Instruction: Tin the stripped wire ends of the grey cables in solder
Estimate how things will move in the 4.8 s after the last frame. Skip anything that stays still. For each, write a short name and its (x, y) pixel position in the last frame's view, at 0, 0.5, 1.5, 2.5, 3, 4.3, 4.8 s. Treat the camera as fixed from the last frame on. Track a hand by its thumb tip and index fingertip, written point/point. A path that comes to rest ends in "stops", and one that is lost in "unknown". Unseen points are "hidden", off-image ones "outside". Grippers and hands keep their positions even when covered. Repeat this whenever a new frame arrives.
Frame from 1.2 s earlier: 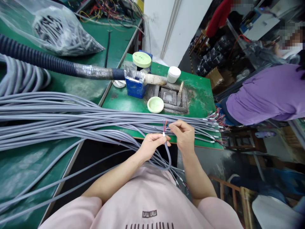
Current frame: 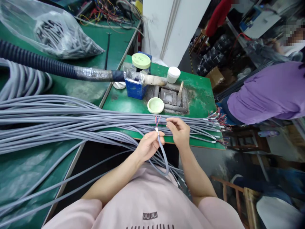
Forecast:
grey cable with stripped wire ends: (163, 153) (175, 143) (180, 107) (192, 98) (183, 94) (163, 153) (160, 157)
left hand: (158, 132)/(163, 134) (157, 125)/(163, 127) (132, 118)/(135, 118) (132, 119)/(134, 118) (132, 119)/(134, 118) (157, 131)/(156, 145) (159, 137)/(157, 148)
right hand: (168, 123)/(166, 122) (165, 133)/(160, 128) (163, 96)/(161, 97) (179, 85)/(177, 86) (180, 81)/(178, 85) (162, 152)/(155, 152) (164, 161)/(154, 161)

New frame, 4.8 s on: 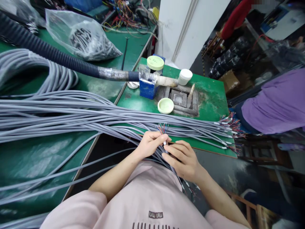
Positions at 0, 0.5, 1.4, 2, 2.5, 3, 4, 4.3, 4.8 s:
grey cable with stripped wire ends: (168, 155) (167, 156) (167, 158) (184, 176) hidden hidden hidden hidden hidden
grey cable with stripped wire ends: hidden hidden hidden hidden hidden (179, 134) (177, 166) (177, 166) (174, 150)
left hand: (168, 136)/(166, 146) (169, 138)/(169, 148) (172, 139)/(175, 149) (167, 129)/(168, 126) (160, 123)/(159, 122) (161, 133)/(159, 132) (182, 145)/(176, 145) (176, 135)/(171, 136) (172, 134)/(172, 133)
right hand: (171, 159)/(162, 158) (167, 162)/(166, 160) (166, 164)/(163, 164) (190, 181)/(190, 189) (160, 154)/(154, 152) (216, 133)/(206, 124) (176, 154)/(172, 158) (174, 153)/(171, 157) (171, 150)/(170, 156)

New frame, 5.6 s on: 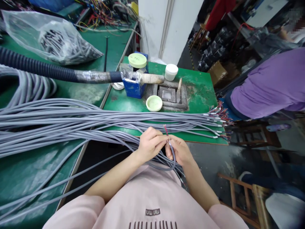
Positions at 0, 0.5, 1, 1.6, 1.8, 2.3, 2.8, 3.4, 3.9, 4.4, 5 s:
grey cable with stripped wire ends: (174, 157) (174, 154) (172, 153) (179, 129) (178, 128) (179, 123) (182, 117) (182, 116) (179, 122) (177, 126) (182, 116)
left hand: (166, 139)/(169, 139) (174, 138)/(173, 140) (168, 129)/(166, 131) (142, 122)/(144, 120) stops
right hand: (169, 139)/(161, 140) (177, 136)/(173, 134) (169, 132)/(167, 133) (158, 99)/(161, 104) (154, 100)/(155, 103) (157, 97)/(159, 101) (172, 92)/(176, 96) (172, 93)/(173, 97) (159, 96)/(166, 99) (155, 101)/(159, 104) (171, 93)/(174, 97)

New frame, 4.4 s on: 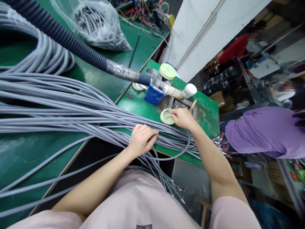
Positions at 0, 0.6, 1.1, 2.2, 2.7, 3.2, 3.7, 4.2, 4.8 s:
grey cable with stripped wire ends: (187, 147) (190, 136) (191, 138) (183, 178) (182, 180) (177, 177) (169, 183) (168, 175) (218, 147)
left hand: (157, 134)/(158, 133) (156, 134)/(159, 133) (157, 134)/(158, 134) (186, 154)/(185, 143) (188, 166)/(184, 168) (179, 157)/(179, 159) (173, 161)/(175, 168) (171, 148)/(171, 153) (150, 129)/(153, 129)
right hand: (172, 115)/(173, 118) (186, 111)/(187, 115) (186, 110)/(188, 116) (186, 159)/(187, 142) (189, 155)/(187, 155) (186, 156)/(184, 156) (178, 149)/(176, 149) (180, 158)/(177, 155) (206, 123)/(199, 117)

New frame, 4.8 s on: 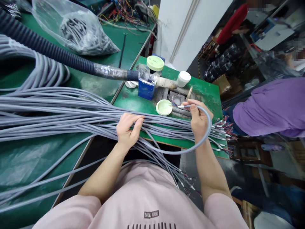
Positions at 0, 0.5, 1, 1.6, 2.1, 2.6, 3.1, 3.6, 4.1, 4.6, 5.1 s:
grey cable with stripped wire ends: (209, 126) (190, 118) (186, 118) (205, 101) (198, 98) (197, 95) (197, 94) (187, 97) (204, 91) (198, 93) (194, 95)
right hand: (194, 105)/(188, 101) (172, 100)/(169, 100) (167, 101)/(165, 102) (196, 86)/(193, 89) (190, 86)/(188, 90) (189, 83)/(187, 87) (174, 84)/(172, 88) (163, 89)/(164, 93) (185, 79)/(183, 83) (187, 82)/(186, 86) (185, 84)/(184, 88)

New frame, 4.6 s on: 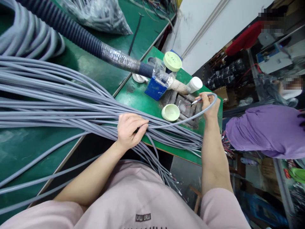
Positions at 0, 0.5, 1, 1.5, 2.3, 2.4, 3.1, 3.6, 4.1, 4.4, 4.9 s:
grey cable with stripped wire ends: (210, 106) (205, 106) (225, 176) (193, 191) (189, 188) (189, 188) (191, 187) (190, 188) (188, 186) stops
left hand: (146, 125)/(148, 123) (146, 125)/(149, 123) (157, 136)/(160, 134) (186, 162)/(182, 166) (190, 163)/(183, 165) (190, 162)/(183, 165) (188, 158)/(182, 160) (188, 158)/(182, 155) (182, 155)/(178, 152) (185, 154)/(179, 150) (181, 151)/(176, 153)
right hand: (202, 92)/(199, 95) (198, 93)/(195, 97) (215, 156)/(213, 147) (192, 176)/(196, 172) (182, 170)/(177, 174) (183, 169)/(178, 173) (185, 166)/(178, 173) (183, 165)/(177, 171) (182, 166)/(176, 173) (181, 167)/(175, 173) (181, 167)/(174, 173)

